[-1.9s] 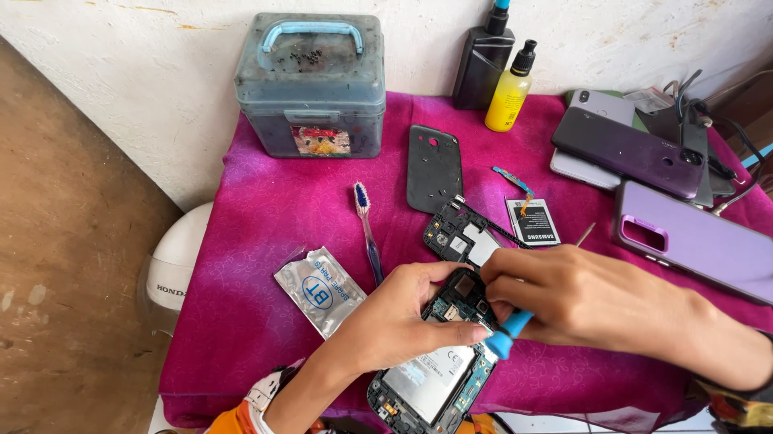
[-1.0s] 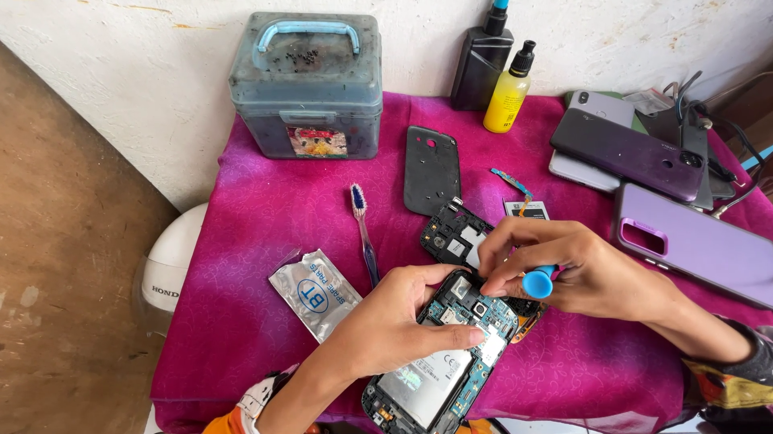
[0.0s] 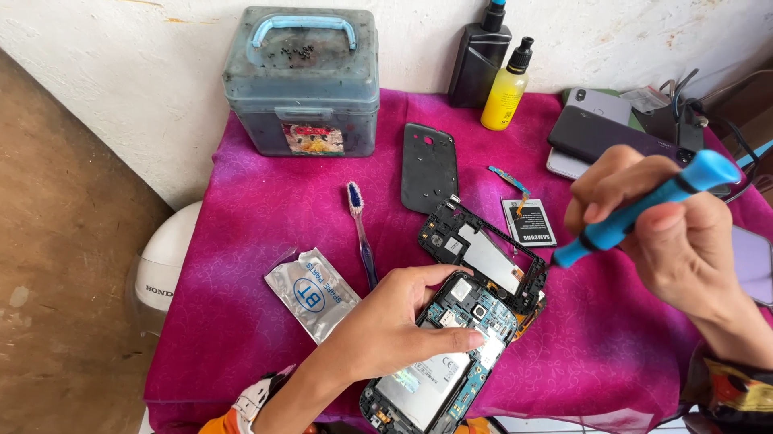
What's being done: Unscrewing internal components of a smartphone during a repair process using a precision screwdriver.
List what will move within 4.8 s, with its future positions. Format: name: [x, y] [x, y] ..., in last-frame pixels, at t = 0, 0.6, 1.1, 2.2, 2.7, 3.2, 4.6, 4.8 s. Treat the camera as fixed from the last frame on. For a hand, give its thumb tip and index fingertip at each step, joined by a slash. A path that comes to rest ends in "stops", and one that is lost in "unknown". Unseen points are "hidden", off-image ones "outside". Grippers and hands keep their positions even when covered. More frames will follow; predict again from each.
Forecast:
blue precision screwdriver: [622, 221] [596, 234] [619, 249] [609, 240] [606, 248] [630, 244] [542, 283] [589, 262]
right hand: [664, 212]/[596, 217] [618, 232]/[570, 238] [642, 255]/[587, 252] [637, 238]/[588, 235] [626, 253]/[578, 246] [663, 246]/[606, 247] [517, 314]/[523, 290] [530, 277]/[541, 272]

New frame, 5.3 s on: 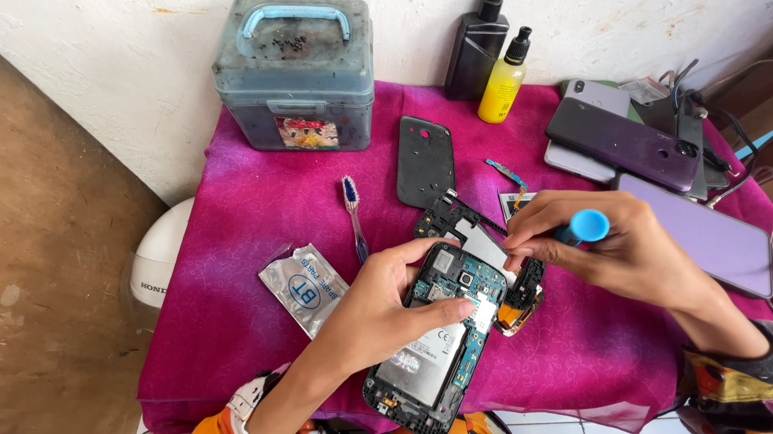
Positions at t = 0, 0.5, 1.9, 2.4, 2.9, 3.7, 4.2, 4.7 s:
opened smartphone with exposed circuit board: [435, 338] [433, 315] [428, 313] stops
blue precision screwdriver: [571, 233] [570, 263] [534, 299] [537, 306] [540, 302] [533, 285] [523, 297] [530, 297]
left hand: [474, 307]/[475, 249] [461, 280]/[449, 223] [449, 266]/[441, 226] [449, 265]/[444, 229] [450, 267]/[447, 234] stops
right hand: [521, 257]/[509, 251] [517, 290]/[508, 291] [495, 303]/[473, 291] [498, 310]/[473, 292] [493, 307]/[472, 299] [485, 305]/[469, 295] [493, 305]/[475, 298] [484, 305]/[473, 289]

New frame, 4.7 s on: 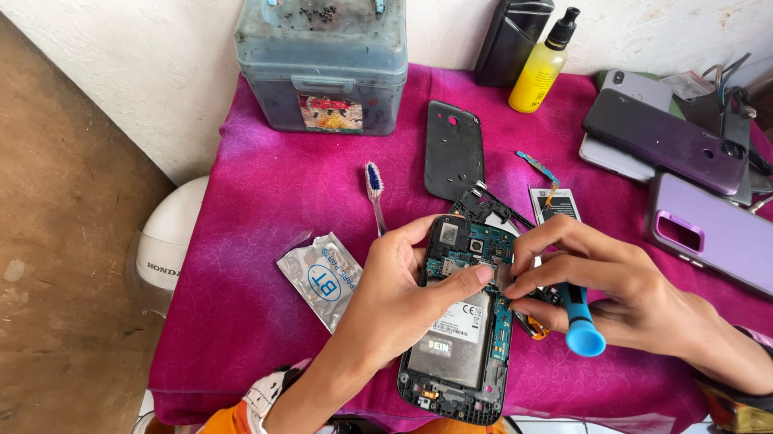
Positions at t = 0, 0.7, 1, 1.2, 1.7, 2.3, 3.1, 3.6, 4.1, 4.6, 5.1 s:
opened smartphone with exposed circuit board: [461, 319] [461, 316] [461, 311] [460, 307] [458, 301] [459, 304] [454, 296] [457, 295] [456, 298] stops
blue precision screwdriver: [576, 304] [582, 308] [568, 307] [559, 300] [545, 288] [568, 288] [555, 308] [565, 305] [566, 308] [568, 313] [572, 319]
left hand: [492, 272]/[490, 233] [490, 268]/[485, 230] [488, 267]/[480, 229] [486, 264]/[480, 225] [484, 257]/[474, 220] [483, 255]/[472, 220] [478, 245]/[464, 209] [479, 247]/[468, 210] [477, 250]/[466, 209] [479, 253]/[469, 215] [481, 255]/[473, 222]
right hand: [523, 310]/[512, 292] [520, 327]/[515, 304] [511, 314]/[514, 300] [506, 307]/[513, 295] [516, 298]/[506, 286] [521, 290]/[511, 280] [517, 300]/[506, 275] [528, 289]/[508, 275] [541, 297]/[511, 274] [550, 302]/[512, 280] [555, 306]/[517, 281]

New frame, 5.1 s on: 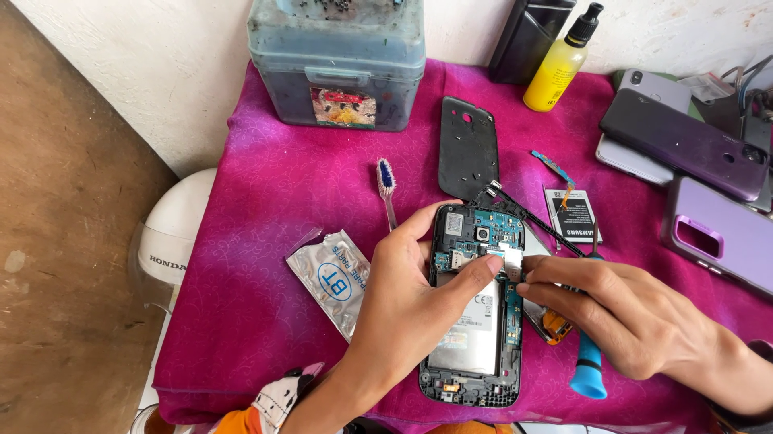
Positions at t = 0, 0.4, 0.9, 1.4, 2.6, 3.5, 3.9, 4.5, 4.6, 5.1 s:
blue precision screwdriver: [591, 325] [586, 326] [587, 313] [597, 308] [590, 323] hidden hidden [610, 332] [602, 333] [611, 314]
right hand: [574, 311]/[533, 285] [565, 308]/[531, 285] [537, 302]/[525, 285] [536, 296]/[524, 281] [535, 307]/[524, 288] unknown

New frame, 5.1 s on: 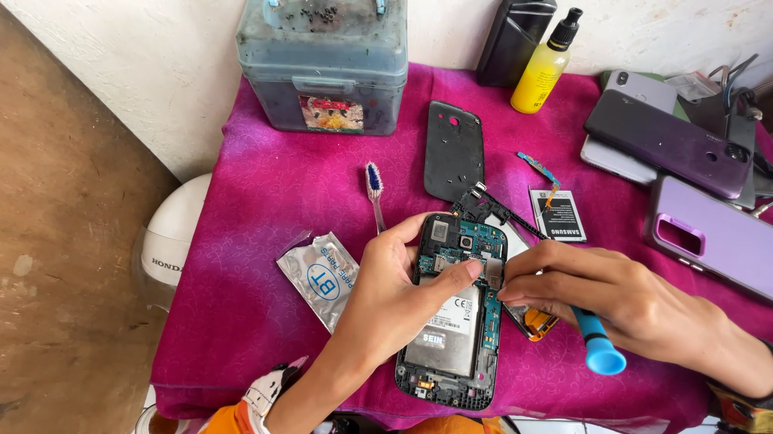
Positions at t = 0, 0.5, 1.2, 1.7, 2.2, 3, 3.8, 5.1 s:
opened smartphone with exposed circuit board: [454, 311] [454, 310] [457, 313] [457, 314] [456, 312] [460, 320] [461, 321] [472, 334]
blue precision screwdriver: [583, 313] [575, 324] [572, 344] [568, 344] [566, 337] [720, 269] [666, 283] [674, 287]
left hand: [482, 267]/[476, 231] [481, 264]/[476, 232] [478, 265]/[456, 196] [481, 263]/[489, 253] [478, 265]/[489, 252] [487, 272]/[494, 261] [488, 274]/[494, 261] [509, 303]/[496, 234]
right hand: [534, 307]/[509, 300] [540, 308]/[503, 293] [542, 325]/[510, 292] [537, 326]/[508, 294] [534, 316]/[507, 292] outside/[720, 251] [684, 302]/[625, 289] [651, 300]/[689, 286]

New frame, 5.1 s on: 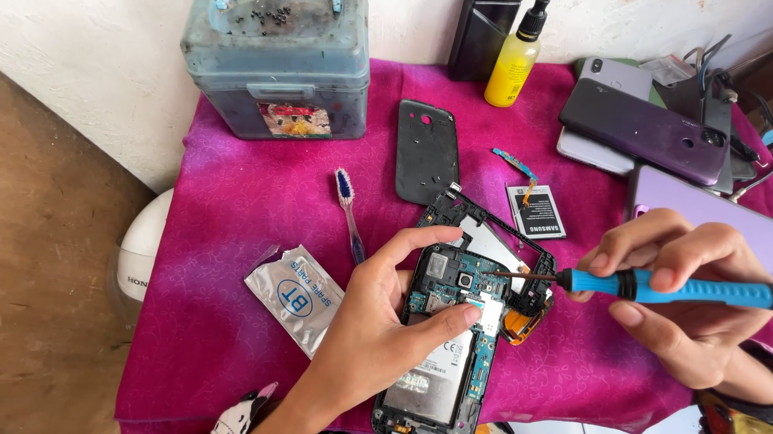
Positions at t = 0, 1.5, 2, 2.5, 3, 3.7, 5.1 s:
opened smartphone with exposed circuit board: [443, 346] [443, 354] [445, 354] [445, 354] [445, 356] [446, 355] [393, 335]
blue precision screwdriver: [646, 286] [594, 336] [590, 335] [585, 337] [587, 341] [580, 344] [575, 259]
left hand: [479, 312]/[466, 238] [487, 332]/[481, 258] [488, 332]/[481, 259] [488, 332]/[482, 260] [488, 334]/[482, 237] [489, 336]/[481, 249] [434, 324]/[425, 237]
right hand: [624, 299]/[661, 284] [566, 351]/[602, 329] [559, 349]/[597, 330] [554, 348]/[592, 332] [553, 351]/[587, 338] [545, 353]/[581, 343] [549, 274]/[572, 252]

